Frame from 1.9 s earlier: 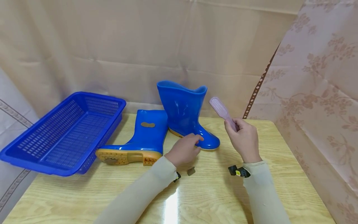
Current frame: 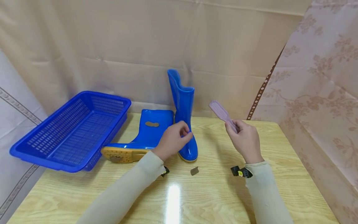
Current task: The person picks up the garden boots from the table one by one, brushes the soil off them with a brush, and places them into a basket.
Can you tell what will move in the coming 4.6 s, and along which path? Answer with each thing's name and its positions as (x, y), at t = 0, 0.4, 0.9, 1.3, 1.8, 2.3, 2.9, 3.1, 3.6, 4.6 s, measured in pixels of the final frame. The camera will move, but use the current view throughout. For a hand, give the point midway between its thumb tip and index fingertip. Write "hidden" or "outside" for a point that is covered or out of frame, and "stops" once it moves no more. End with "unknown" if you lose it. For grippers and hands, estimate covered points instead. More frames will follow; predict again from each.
blue rubber boot: (184, 116) (186, 115) (190, 117) (198, 116) (194, 118) (192, 117) (191, 117) (190, 120) (187, 119) (185, 117)
lilac shoe brush: (224, 116) (225, 116) (227, 116) (228, 114) (221, 115) (220, 116) (217, 117) (214, 118) (212, 120) (207, 121)
brown mud patch: hidden hidden hidden (205, 104) (201, 114) (199, 113) (197, 114) (195, 117) (192, 117) (189, 116)
left hand: (192, 134) (186, 114) (190, 112) (193, 108) (187, 112) (186, 116) (182, 115) (180, 115) (178, 113) (177, 112)
right hand: (228, 124) (229, 124) (230, 124) (231, 122) (225, 124) (224, 124) (222, 125) (220, 125) (217, 125) (214, 124)

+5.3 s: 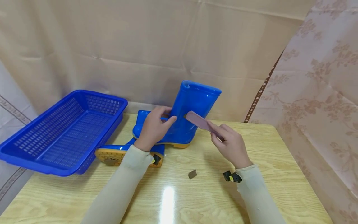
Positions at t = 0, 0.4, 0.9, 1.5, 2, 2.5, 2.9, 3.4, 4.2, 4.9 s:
lilac shoe brush: (205, 125) (204, 123) (205, 125) (202, 125) (199, 119) (203, 125) (202, 121) stops
right hand: (211, 128) (209, 128) (209, 129) (207, 128) (204, 124) (209, 126) stops

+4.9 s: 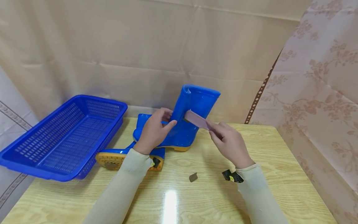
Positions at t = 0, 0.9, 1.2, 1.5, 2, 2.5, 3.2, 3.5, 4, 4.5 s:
lilac shoe brush: (204, 124) (200, 128) (202, 129) (201, 127) (205, 128) (202, 126) (206, 128) (207, 130) (210, 138) (217, 132)
brown mud patch: hidden (188, 117) (187, 118) (187, 118) (186, 117) (187, 119) (188, 122) (189, 122) (193, 132) (202, 152)
right hand: (208, 127) (205, 130) (206, 131) (205, 130) (210, 131) (207, 128) (211, 131) (212, 133) (213, 140) (224, 136)

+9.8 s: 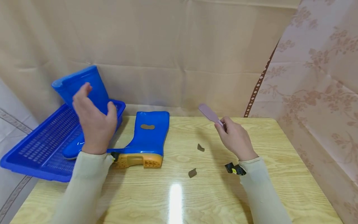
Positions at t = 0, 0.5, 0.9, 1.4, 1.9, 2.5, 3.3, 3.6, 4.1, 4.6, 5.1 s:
blue rubber boot: (145, 141) (145, 141) (145, 141) (145, 141) (145, 141) (145, 141) (147, 140) (150, 138) (162, 121) stops
lilac shoe brush: (213, 117) (211, 116) (209, 117) (207, 118) (206, 119) stops
left hand: (102, 93) (158, 116) (158, 115) (160, 119) (154, 121) (142, 123) (137, 129) (141, 124) (148, 113) (156, 114) (159, 113)

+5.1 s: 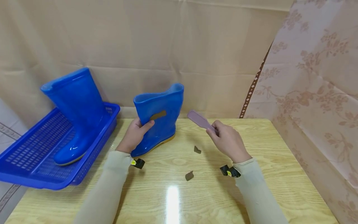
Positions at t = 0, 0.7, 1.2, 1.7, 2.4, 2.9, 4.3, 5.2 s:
blue rubber boot: (158, 124) (162, 126) (163, 125) (167, 127) stops
lilac shoe brush: (204, 123) (204, 121) (203, 122) (202, 117) (198, 118) (188, 124) (191, 126) (192, 124)
left hand: (154, 116) (158, 118) (157, 123) (163, 125) stops
right hand: (210, 132) (211, 131) (210, 131) (209, 127) (203, 122) (194, 128) (196, 128) (197, 127)

